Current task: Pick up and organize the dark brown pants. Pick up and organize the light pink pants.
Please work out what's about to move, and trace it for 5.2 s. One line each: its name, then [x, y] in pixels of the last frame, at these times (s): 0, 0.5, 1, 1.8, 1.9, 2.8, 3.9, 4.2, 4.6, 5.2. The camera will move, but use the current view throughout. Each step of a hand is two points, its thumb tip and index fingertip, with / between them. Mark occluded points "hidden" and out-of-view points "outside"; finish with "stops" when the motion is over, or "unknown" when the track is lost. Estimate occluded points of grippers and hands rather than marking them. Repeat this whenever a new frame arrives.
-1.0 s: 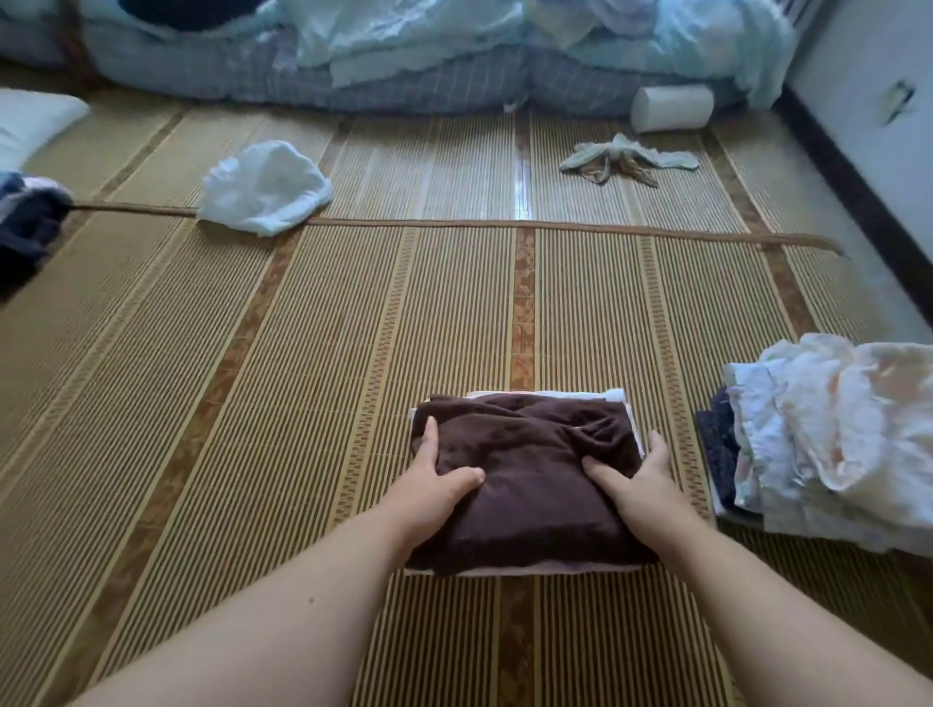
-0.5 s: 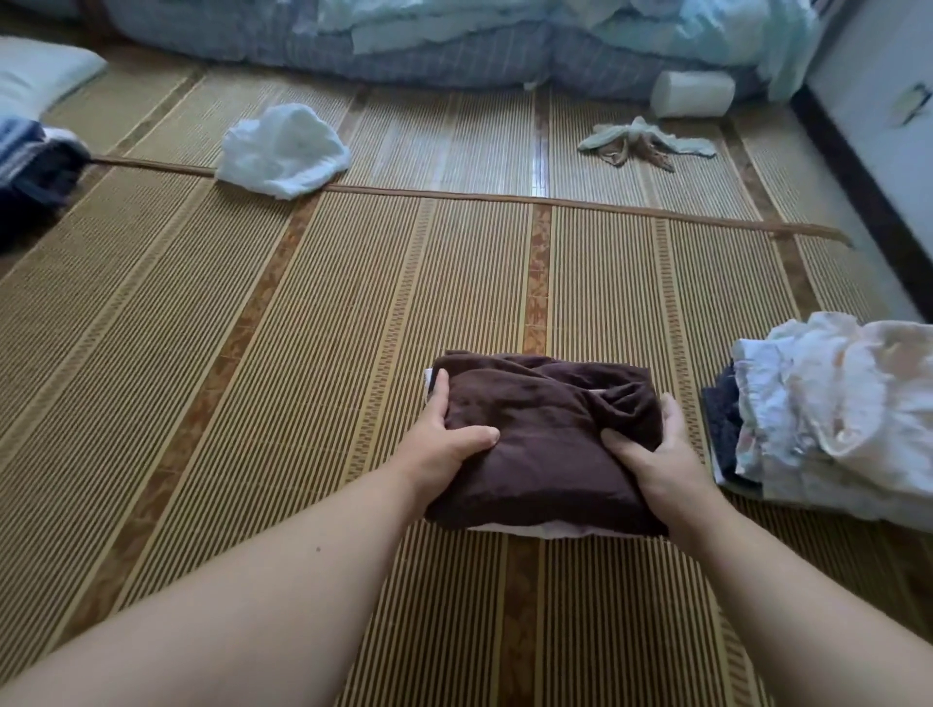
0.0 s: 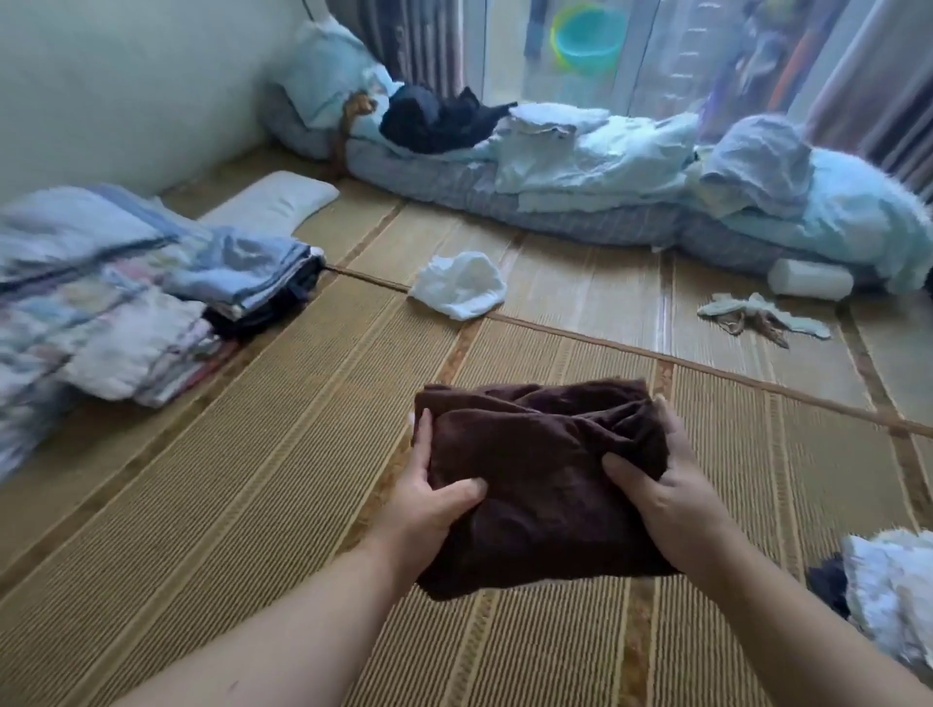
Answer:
folded stack with dark brown pants: [542, 485] [49, 392] outside outside stops
folded stack with light pink pants: [889, 595] [889, 595] [889, 595] [889, 595] [889, 595] [889, 595] [889, 595] [892, 614] [834, 607] [833, 605]
left hand: [492, 485]/[441, 398] outside outside outside [7, 493]/outside [229, 412]/[205, 322] outside outside outside/[841, 538] outside/[834, 547]
right hand: [599, 452]/[646, 381] [99, 334]/[106, 280] [16, 422]/outside outside/[7, 428] outside/[10, 427] [203, 402]/[263, 316] outside outside outside outside

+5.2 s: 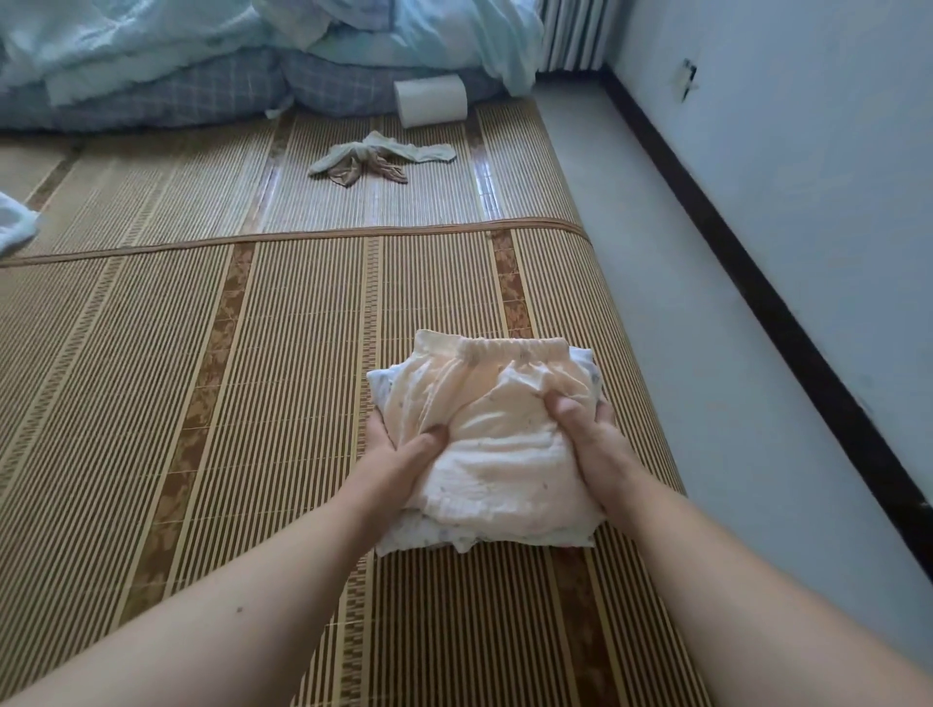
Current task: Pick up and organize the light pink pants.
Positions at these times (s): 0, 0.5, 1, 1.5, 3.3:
folded stack with light pink pants: [488, 440] [487, 444] [344, 440] hidden outside
left hand: [452, 430]/[393, 390] [444, 440]/[426, 415] unknown

